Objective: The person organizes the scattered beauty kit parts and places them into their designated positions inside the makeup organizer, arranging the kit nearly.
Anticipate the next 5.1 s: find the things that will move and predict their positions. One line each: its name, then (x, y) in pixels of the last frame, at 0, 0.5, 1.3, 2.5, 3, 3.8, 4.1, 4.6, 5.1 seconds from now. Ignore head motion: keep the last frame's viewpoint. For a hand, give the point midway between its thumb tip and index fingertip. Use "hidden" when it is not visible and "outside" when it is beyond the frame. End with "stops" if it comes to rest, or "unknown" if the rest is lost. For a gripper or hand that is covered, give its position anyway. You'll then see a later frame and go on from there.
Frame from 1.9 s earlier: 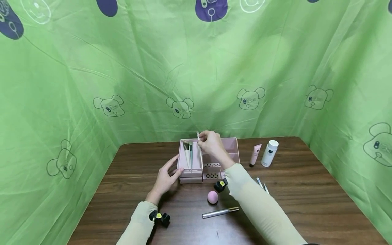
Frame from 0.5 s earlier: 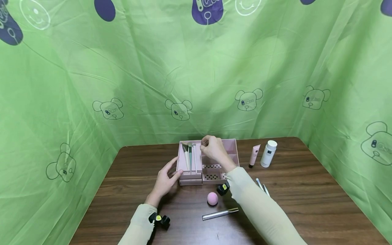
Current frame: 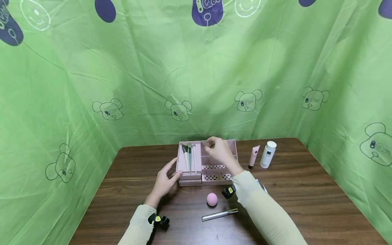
right hand: (205, 146) (211, 146) (224, 150) (250, 164) (258, 167) (263, 175) (264, 178) (263, 185) (265, 188)

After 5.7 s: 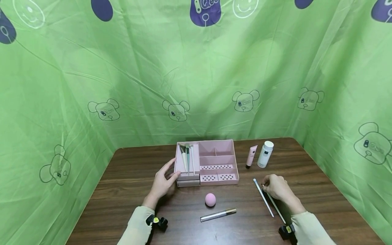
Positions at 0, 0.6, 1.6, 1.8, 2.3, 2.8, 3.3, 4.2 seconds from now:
slim white makeup brush: (274, 204) (268, 196) (253, 180) (250, 178) (243, 174) (235, 169) (227, 165) (213, 161)
right hand: (265, 188) (261, 178) (247, 164) (244, 162) (237, 156) (230, 152) (221, 148) (208, 144)

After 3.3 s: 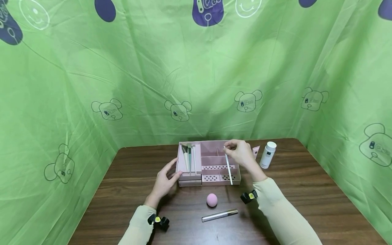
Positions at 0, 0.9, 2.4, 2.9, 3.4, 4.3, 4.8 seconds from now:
slim white makeup brush: (228, 165) (215, 161) (197, 158) (193, 159) stops
right hand: (223, 148) (210, 144) (194, 142) (191, 143) (190, 145) (206, 147) (216, 150)

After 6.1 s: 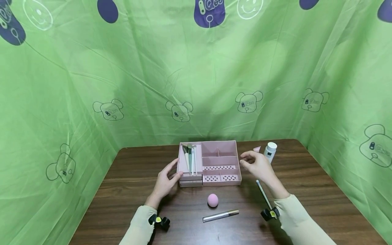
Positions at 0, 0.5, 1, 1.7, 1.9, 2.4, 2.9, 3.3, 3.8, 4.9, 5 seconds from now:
slim pale green makeup brush: (266, 198) (266, 198) (266, 198) (266, 198) (266, 198) (270, 198) (269, 198) (269, 196) (265, 192) (252, 177) (250, 175)
right hand: (241, 160) (247, 164) (252, 167) (258, 174) (258, 176) (258, 186) (260, 188) (260, 185) (257, 178) (245, 164) (244, 163)

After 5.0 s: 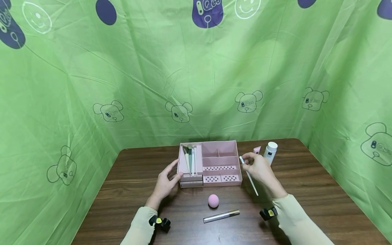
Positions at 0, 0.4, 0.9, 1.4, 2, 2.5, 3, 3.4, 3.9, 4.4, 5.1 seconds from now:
slim pale green makeup brush: (249, 176) (241, 170) (233, 164) (222, 159) (210, 156) (201, 158) (197, 160) stops
right hand: (244, 163) (236, 157) (228, 151) (218, 147) (205, 144) (199, 146) (198, 148) (199, 148) (202, 148) (209, 151) (216, 163)

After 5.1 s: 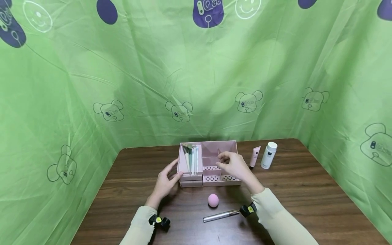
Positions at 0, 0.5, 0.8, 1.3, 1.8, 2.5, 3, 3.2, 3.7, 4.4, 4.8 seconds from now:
silver mascara tube: (221, 216) (221, 216) (221, 216) (221, 216) (221, 216) (222, 216) (223, 214) (224, 212) (227, 204) (228, 184) (228, 175)
right hand: (216, 162) (220, 174) (222, 181) (221, 195) (224, 207) (226, 215) (227, 215) (229, 212) (232, 203) (233, 185) (233, 177)

